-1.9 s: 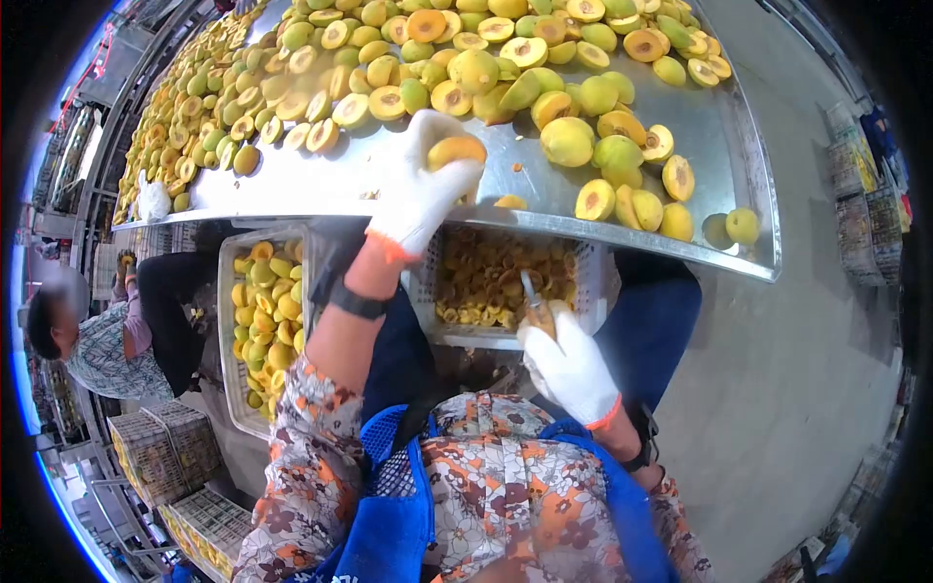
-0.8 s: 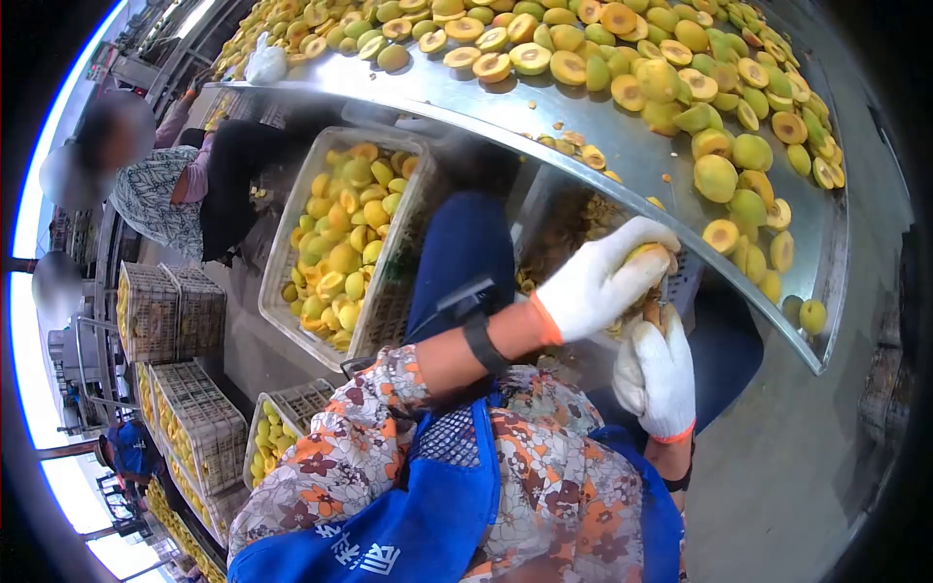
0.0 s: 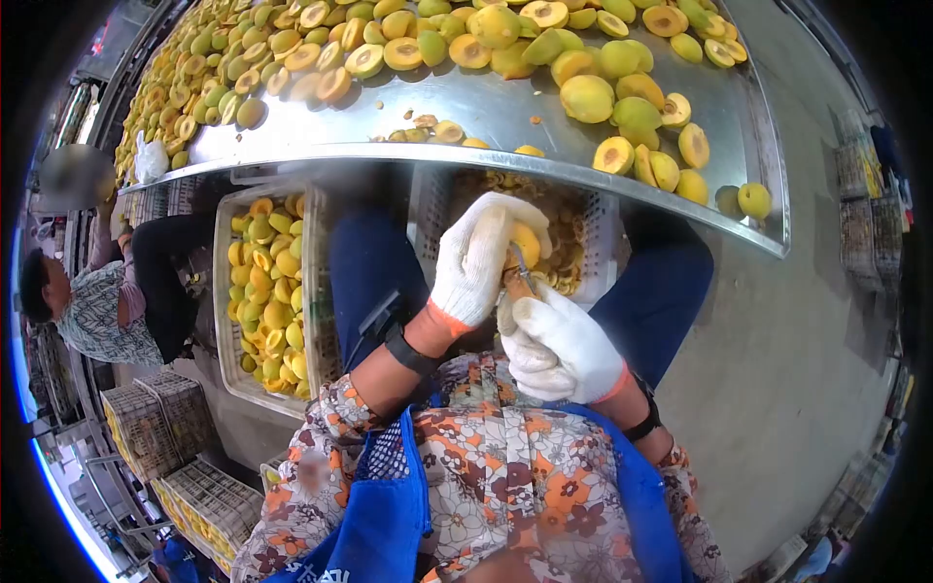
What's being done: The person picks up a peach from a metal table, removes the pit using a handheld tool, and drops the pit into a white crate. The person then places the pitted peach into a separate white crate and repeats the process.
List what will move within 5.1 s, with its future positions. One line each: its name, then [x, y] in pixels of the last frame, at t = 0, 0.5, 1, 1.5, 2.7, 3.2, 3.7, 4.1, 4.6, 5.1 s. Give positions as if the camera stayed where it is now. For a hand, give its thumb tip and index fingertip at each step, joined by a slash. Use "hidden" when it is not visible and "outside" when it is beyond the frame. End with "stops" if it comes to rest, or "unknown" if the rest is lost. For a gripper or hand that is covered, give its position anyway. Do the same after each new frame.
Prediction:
wooden-handled pitting tool: [519, 277] [538, 264] [518, 281] [510, 249] [513, 276] [522, 275] [508, 264] [534, 270] [521, 277] [513, 274]
yellow peach half: [522, 245] [322, 224] hidden hidden hidden hidden hidden hidden hidden hidden
orange-yellow peach half: [332, 85] [332, 85] [336, 82] [402, 159] [508, 227] [514, 235] [510, 224] [345, 209] hidden hidden
yellow peach half: [305, 85] [305, 85] [305, 85] [305, 85] [305, 85] [305, 85] [305, 85] [305, 85] [305, 85] [334, 98]
left hand: [504, 201]/[537, 225] [311, 201]/[321, 197] [339, 81]/[334, 63] [406, 149]/[418, 122] [485, 207]/[510, 205] [494, 226]/[513, 205] [461, 190]/[511, 189] [324, 217]/[332, 179] [285, 123]/[274, 107] [348, 86]/[336, 77]
right hand: [520, 304]/[510, 322] [531, 293]/[532, 292] [509, 308]/[514, 287] [493, 286]/[509, 266] [507, 321]/[505, 295] [516, 306]/[505, 306] [514, 295]/[505, 313] [522, 296]/[529, 301] [514, 300]/[526, 291] [508, 314]/[496, 296]

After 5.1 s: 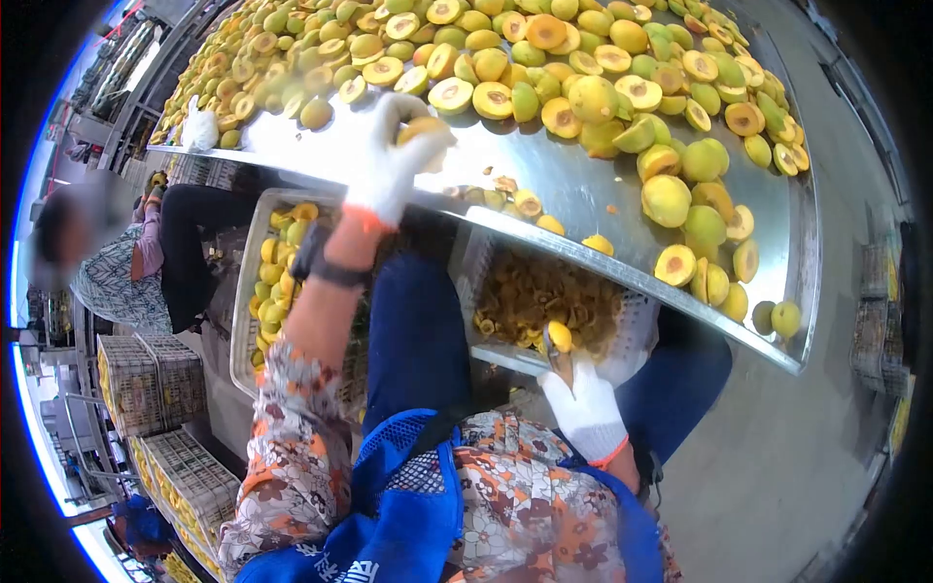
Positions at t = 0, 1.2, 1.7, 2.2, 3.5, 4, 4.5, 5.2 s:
wooden-handled pitting tool: [560, 360] [563, 362] [567, 364] [581, 352] [564, 350] [568, 353] [581, 362] [577, 356]
yellow peach half: [423, 140] [570, 319] [574, 326] [378, 281] hidden hidden hidden hidden
greenish-yellow peach half: [450, 96] [450, 96] [450, 96] [450, 96] [532, 288] [559, 311] [577, 324] [578, 328]
left hand: [442, 133]/[429, 118] [563, 290]/[573, 300] [566, 286]/[578, 301] [367, 255]/[370, 247] [524, 270]/[544, 251] [554, 306]/[568, 277] [571, 336]/[578, 292] [568, 307]/[590, 287]
right hand: [547, 396]/[540, 378] [547, 392]/[558, 366] [556, 388]/[552, 403] [570, 377]/[571, 378] [542, 380]/[562, 344] [549, 390]/[557, 367] [562, 395]/[575, 366] [557, 389]/[564, 366]

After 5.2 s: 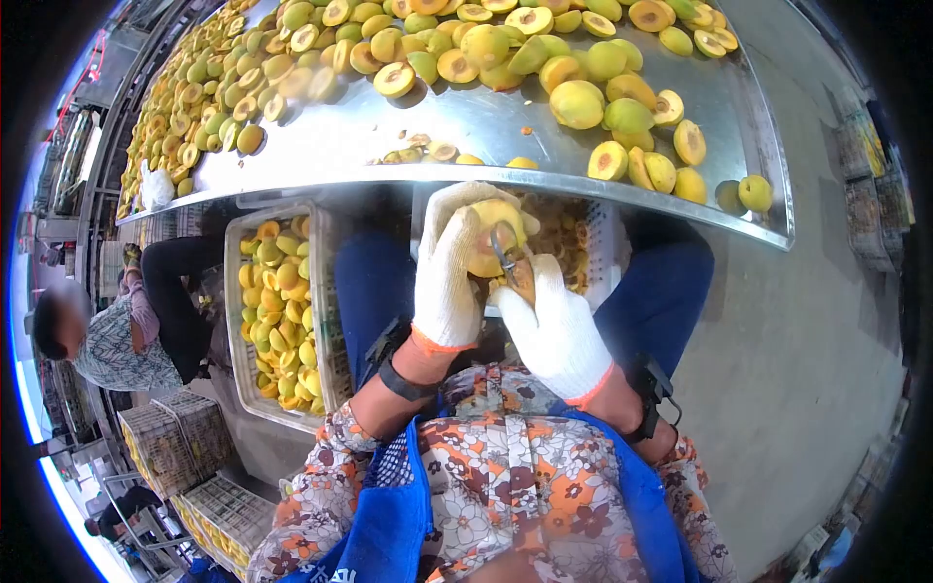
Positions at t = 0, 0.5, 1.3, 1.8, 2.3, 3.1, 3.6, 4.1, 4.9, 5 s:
wooden-handled pitting tool: [515, 271] [518, 272] [533, 278] [529, 296] [518, 294] [497, 295] [456, 326] [458, 288] [534, 295] [538, 293]
greenish-yellow peach half: [493, 236] [491, 237] [511, 235] [512, 256] [505, 256] [496, 265] [419, 297] hidden hidden hidden
yellow peach half: [394, 79] [394, 79] [394, 79] [394, 79] [394, 79] [394, 79] [394, 79] [394, 79] [406, 88] [402, 97]
left hand: [466, 213]/[490, 192] [468, 224]/[477, 198] [508, 230]/[519, 197] [518, 251]/[530, 231] [505, 240]/[517, 230] [508, 253]/[532, 253] [456, 298]/[482, 286] [267, 335]/[259, 326] [414, 86]/[397, 64] [416, 96]/[399, 76]
right hand: [504, 310]/[506, 285] [508, 311]/[509, 286] [525, 316]/[518, 294] [519, 326]/[513, 318] [516, 306]/[514, 333] [510, 305]/[493, 326] [480, 323]/[459, 356] [471, 316]/[471, 329] [519, 319]/[538, 306] [523, 314]/[543, 303]

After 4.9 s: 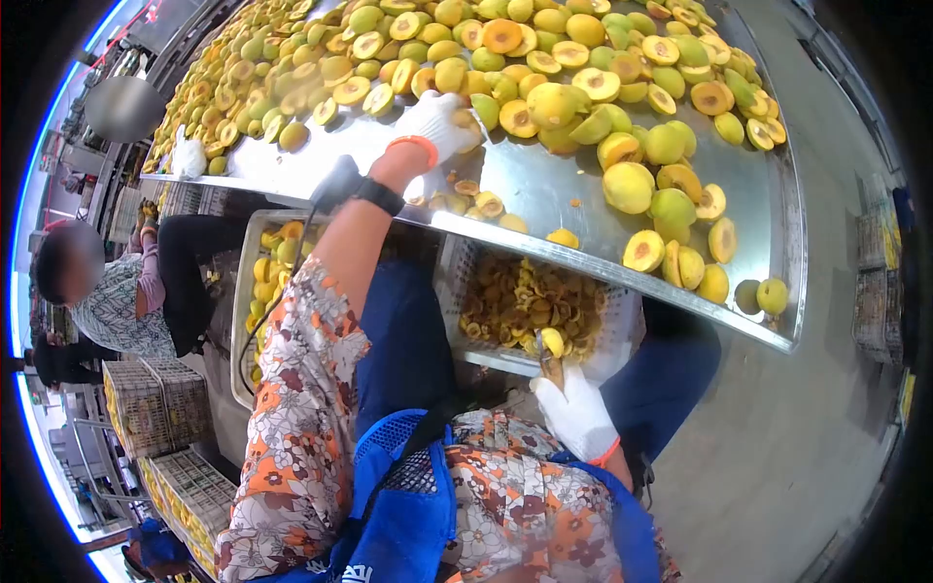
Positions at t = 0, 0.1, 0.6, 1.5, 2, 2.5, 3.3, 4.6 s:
wooden-handled pitting tool: [550, 363] [554, 362] [535, 353] [523, 378] [534, 381] [531, 373] [547, 358] [525, 367]
yellow peach half: [464, 128] [460, 140] [491, 311] [517, 337] [535, 338] [544, 333] hidden hidden
yellow peach half: hidden hidden [486, 117] [486, 117] [486, 117] [486, 117] [486, 117] [478, 315]
left hand: [474, 130]/[460, 101] [476, 144]/[462, 118] [474, 261]/[506, 274] [521, 294]/[531, 329] [531, 315]/[548, 324] [546, 311]/[556, 321] [272, 299]/[277, 294] [469, 275]/[503, 287]
right hand: [533, 384]/[550, 373] [537, 382]/[556, 371] [515, 391]/[514, 375] [508, 406]/[521, 379] [519, 404]/[512, 404] [532, 389]/[522, 410] [533, 383]/[537, 388] [504, 398]/[516, 368]

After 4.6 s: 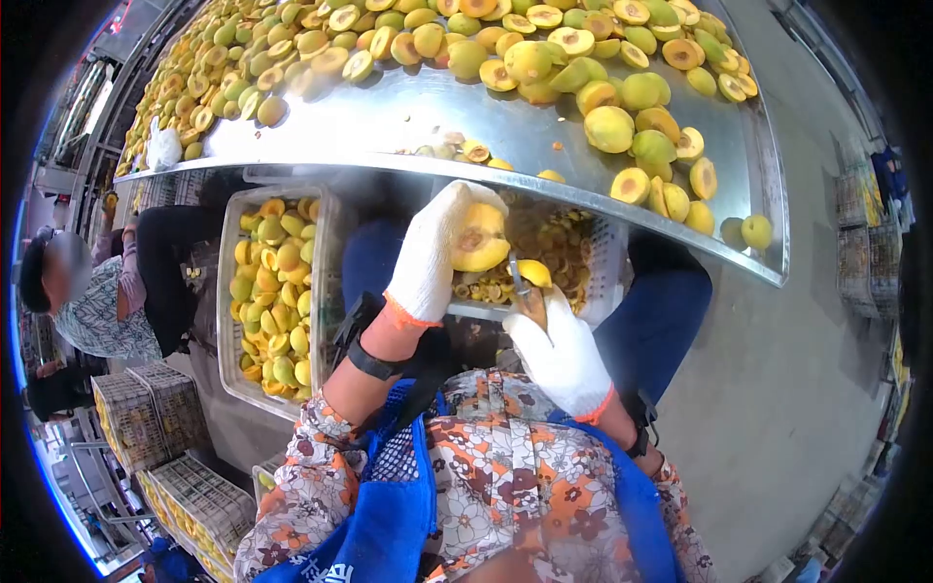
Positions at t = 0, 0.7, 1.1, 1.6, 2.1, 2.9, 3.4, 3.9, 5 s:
wooden-handled pitting tool: [528, 297] [530, 320] [530, 324] [533, 311] [530, 294] [533, 302] [522, 301] [535, 290] [538, 281]
yellow peach half: [478, 238] [515, 269] [524, 271] [527, 259] [526, 253] [533, 266] [534, 274] [284, 269] hidden
greenish-yellow peach half: [466, 58] [466, 58] [466, 58] [466, 58] [466, 58] [466, 58] [466, 58] [466, 58] [459, 177]
left hand: [466, 198]/[500, 214] [496, 215]/[524, 259] [520, 222]/[524, 267] [512, 231]/[539, 245] [514, 233]/[536, 233] [527, 231]/[541, 252] [533, 236]/[549, 259] [262, 260]/[266, 251] [423, 147]/[479, 148]
right hand: [509, 330]/[518, 300] [513, 335]/[540, 305] [524, 341]/[536, 319] [521, 338]/[526, 317] [511, 328]/[517, 297] [519, 324]/[516, 332] [530, 315]/[518, 334] [527, 317]/[536, 330] [522, 304]/[535, 284]

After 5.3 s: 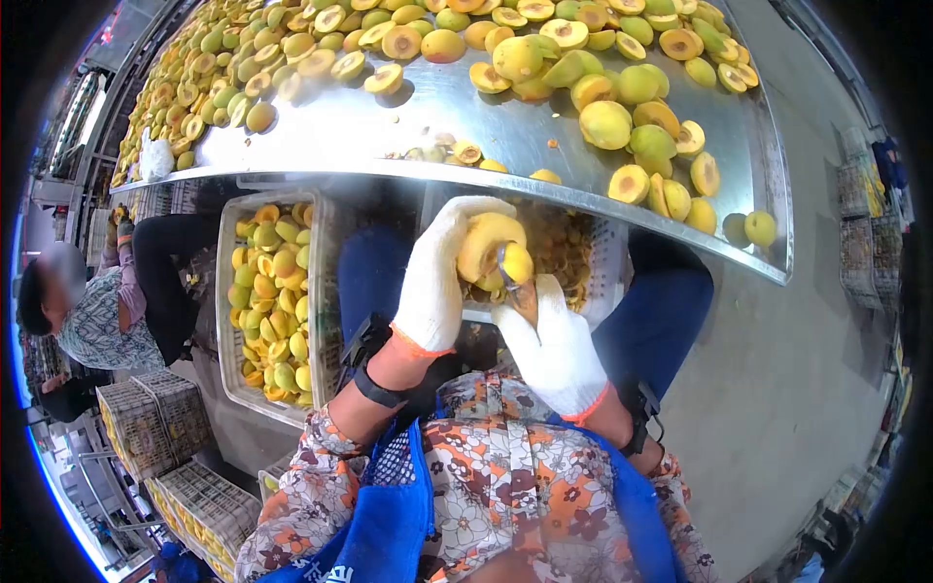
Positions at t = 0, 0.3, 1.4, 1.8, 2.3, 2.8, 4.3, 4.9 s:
wooden-handled pitting tool: [520, 294] [520, 303] [535, 294] [523, 293] [480, 325] [528, 299] [514, 312] [516, 312]
greenish-yellow peach half: [490, 248] [501, 261] [534, 259] [535, 262] [466, 226] hidden hidden hidden
yellow peach half: [383, 79] [383, 79] [383, 79] [383, 79] [383, 79] [383, 79] [484, 271] [504, 274]
left hand: [463, 222]/[508, 214] [469, 237]/[512, 229] [538, 240]/[544, 235] [532, 229]/[548, 250] [410, 193]/[467, 189] [294, 173]/[278, 160] [461, 241]/[492, 237] [483, 254]/[508, 252]
right hand: [501, 327]/[507, 296] [503, 331]/[521, 287] [535, 313]/[529, 335] [523, 310]/[510, 334] [483, 359]/[481, 370] [518, 325]/[530, 329] [499, 347]/[491, 322] [507, 348]/[502, 325]

